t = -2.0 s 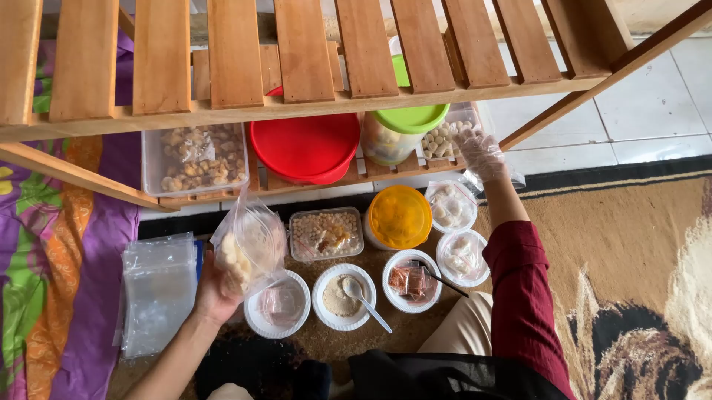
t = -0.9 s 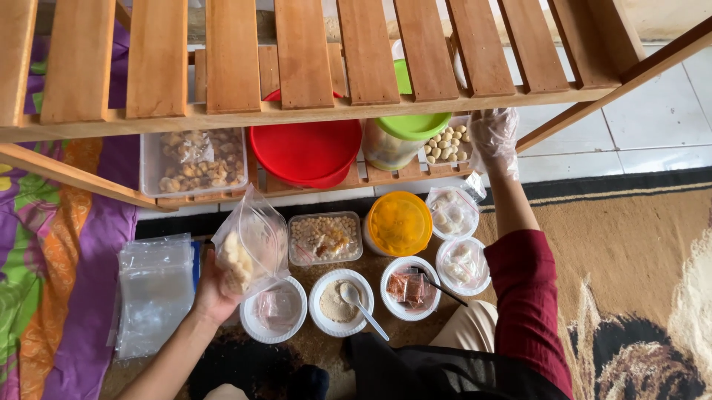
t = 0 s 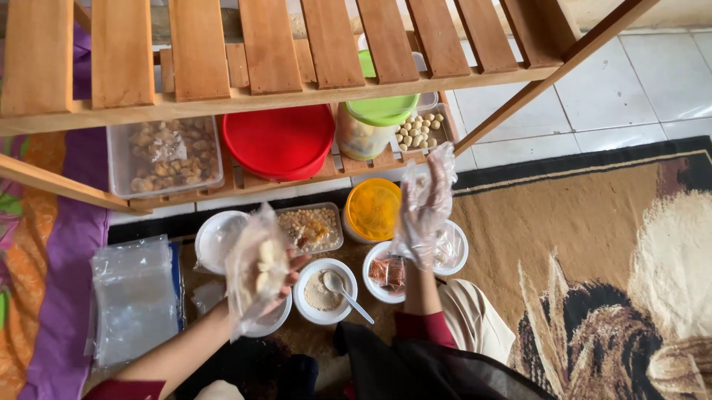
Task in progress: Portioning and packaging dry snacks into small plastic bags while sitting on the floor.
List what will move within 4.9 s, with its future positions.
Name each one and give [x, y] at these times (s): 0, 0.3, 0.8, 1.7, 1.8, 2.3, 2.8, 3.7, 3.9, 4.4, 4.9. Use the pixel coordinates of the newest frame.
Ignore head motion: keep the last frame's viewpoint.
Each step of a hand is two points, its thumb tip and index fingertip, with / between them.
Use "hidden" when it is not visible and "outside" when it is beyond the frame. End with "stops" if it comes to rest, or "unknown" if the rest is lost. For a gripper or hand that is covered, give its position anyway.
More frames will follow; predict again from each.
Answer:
clear plastic bag of snacks: [258, 270] [311, 267] [364, 313] [302, 238] [311, 242] [305, 240] [307, 300] [337, 329] [337, 334] [336, 335] [339, 314]
left hand: [265, 249]/[294, 251] [318, 239]/[348, 245] [349, 264]/[375, 266] [319, 264]/[320, 243] [315, 246]/[323, 251] [255, 233]/[270, 233] [238, 279]/[255, 277] [311, 340]/[293, 300] [314, 346]/[295, 305] [310, 347]/[292, 306] [308, 314]/[298, 285]
right hand: [407, 175]/[426, 151] [354, 202]/[385, 173] [370, 201]/[402, 164] [427, 129]/[427, 135] [431, 132]/[437, 136] [372, 243]/[371, 230] [359, 351]/[333, 342] [351, 321]/[342, 304] [352, 324]/[344, 323] [354, 328]/[335, 321] [342, 314]/[316, 289]

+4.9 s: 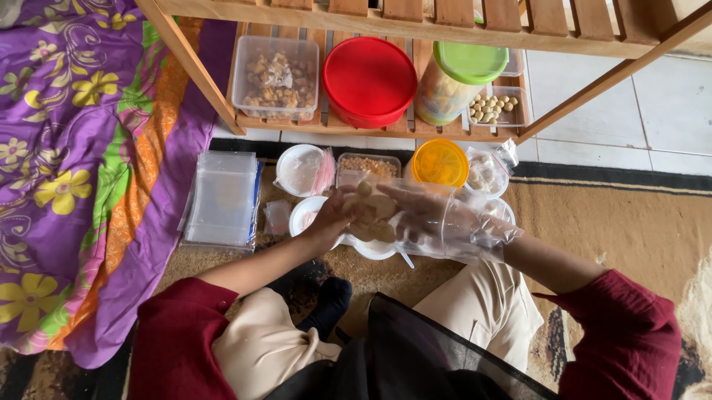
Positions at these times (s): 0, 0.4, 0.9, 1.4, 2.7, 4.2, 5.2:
clear plastic bag of snacks: [389, 216] [339, 193] [288, 186] [299, 190] [302, 194] [385, 279] [308, 224]
small clear rectangular lid: [514, 62] [514, 62] [497, 64] [492, 100] [490, 106] stops
left hand: [365, 205]/[359, 187] [315, 199]/[326, 198] [260, 203]/[273, 193] [273, 202]/[284, 192] [279, 205]/[290, 198] [356, 248]/[375, 250] [276, 227]/[297, 221]
right hand: [396, 206]/[375, 190] [452, 142]/[439, 127] [511, 72]/[493, 75] [511, 97]/[498, 88] [509, 118]/[498, 120] [415, 187]/[411, 161] [448, 196]/[425, 170]

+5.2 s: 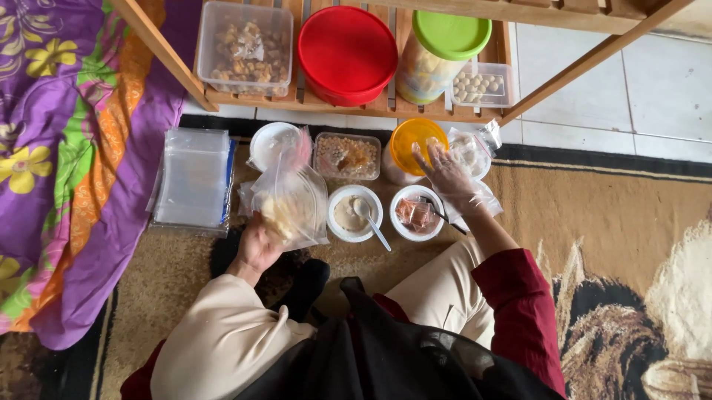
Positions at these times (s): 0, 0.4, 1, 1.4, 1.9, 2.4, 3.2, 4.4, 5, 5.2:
clear plastic bag of snacks: [289, 206] [281, 201] [294, 188] [249, 170] [198, 128] [173, 123] [270, 206] [364, 191] [372, 171] [361, 167]
round orange lid: [419, 146] [418, 135] [357, 60] [357, 66] stops
left hand: [255, 208]/[277, 201] [247, 205]/[271, 195] [263, 193]/[289, 183] [218, 187]/[237, 172] [156, 165]/[182, 166] [103, 160]/[139, 156] [237, 227]/[260, 233] [338, 191]/[361, 193] [335, 174]/[344, 165] [334, 171]/[323, 162]
right hand: [435, 177]/[412, 151] [431, 160]/[423, 136] [369, 95]/[351, 57] [375, 113]/[369, 73] [447, 185]/[448, 161] [477, 217]/[474, 201] [473, 232]/[474, 215] [412, 147]/[407, 142] [416, 144]/[407, 146] [435, 113]/[427, 112]

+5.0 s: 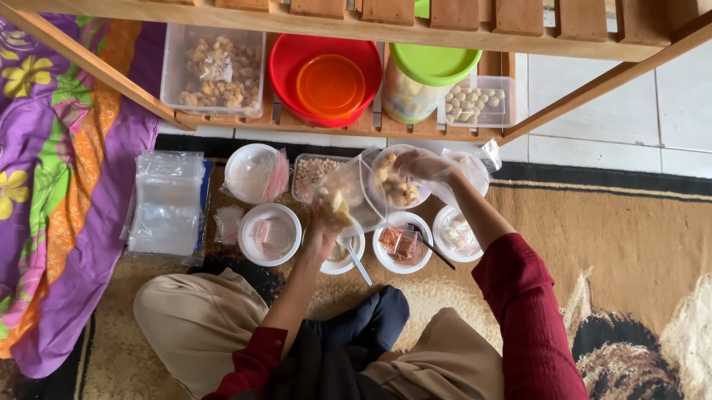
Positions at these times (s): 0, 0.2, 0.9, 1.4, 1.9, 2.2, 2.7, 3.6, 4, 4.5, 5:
clear plastic bag of snacks: [349, 198] [338, 193] [357, 196] [359, 203] [355, 214] [351, 213] [355, 209] [318, 178] [330, 183] [333, 186] [338, 188]
left hand: [308, 203]/[320, 191] [307, 200]/[298, 187] [310, 191]/[310, 173] [317, 206]/[313, 186] [322, 206]/[320, 196] [324, 206]/[316, 197] [322, 202]/[320, 192] [287, 192]/[308, 185] [294, 185]/[321, 180] [297, 191]/[301, 184] [299, 196]/[300, 185]
right hand: [397, 169]/[388, 170] [413, 141]/[404, 139] [387, 191]/[372, 188] [377, 208]/[366, 211] [383, 235]/[343, 210] [377, 233]/[344, 207] [356, 231]/[329, 219] [388, 147]/[376, 155] [380, 178]/[384, 171] [417, 157]/[405, 136] [407, 175]/[387, 161]

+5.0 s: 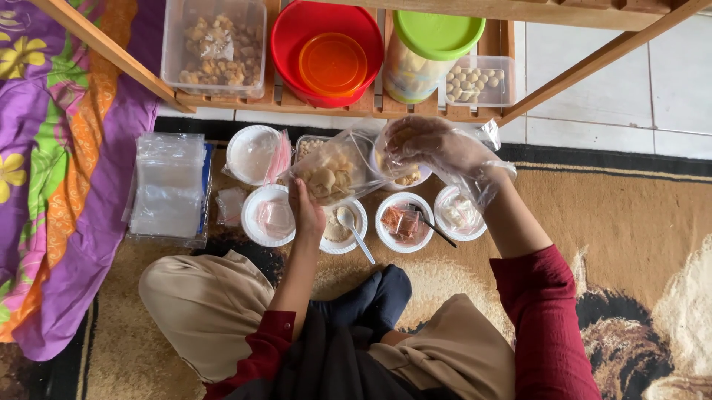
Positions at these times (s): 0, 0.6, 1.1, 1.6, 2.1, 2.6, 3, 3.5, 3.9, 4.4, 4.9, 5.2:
clear plastic bag of snacks: [336, 169] [356, 186] [359, 188] [363, 186] [378, 178] [360, 176] [323, 167] [286, 178] [280, 186] [293, 197] [307, 214] [301, 210]
round orange lid: [333, 64] [333, 64] [333, 64] [333, 64] [333, 64] [333, 64] [333, 64] [333, 64] [333, 67] [387, 119] [400, 150] [399, 152]
left hand: [297, 176]/[298, 166] [340, 204]/[323, 179] [347, 205]/[320, 182] [317, 180]/[336, 167] [332, 171]/[360, 167] [319, 166]/[337, 169] [282, 175]/[297, 187] [257, 190]/[284, 173] [248, 197]/[270, 189] [263, 205]/[286, 198] [271, 216]/[300, 206] [268, 219]/[294, 207]
right hand: [406, 148]/[386, 135] [389, 179]/[369, 175] [386, 180]/[370, 172] [431, 167]/[395, 174] [421, 195]/[399, 176] [392, 172]/[381, 171] [445, 66]/[431, 44] [355, 90]/[327, 69] [357, 94]/[324, 83] [381, 153]/[381, 153] [396, 183]/[382, 155] [395, 189]/[379, 159]

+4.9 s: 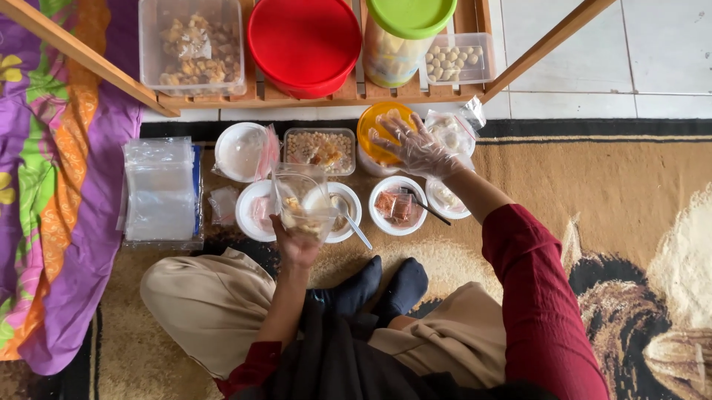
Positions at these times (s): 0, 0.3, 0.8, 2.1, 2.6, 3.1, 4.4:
clear plastic bag of snacks: [303, 204] [297, 203] [305, 195] [331, 177] [338, 181] [338, 185] [335, 194]
left hand: [267, 209]/[295, 197] [265, 214]/[289, 200] [273, 206]/[296, 197] [297, 188]/[320, 184] [302, 188]/[319, 190] [306, 189]/[324, 192] [299, 201]/[312, 208]
right hand: [388, 166]/[371, 140] [387, 173]/[369, 144] [389, 191]/[374, 150] [443, 190]/[444, 192] [449, 188]/[449, 186] [455, 129]/[469, 119] [479, 134]/[474, 133]

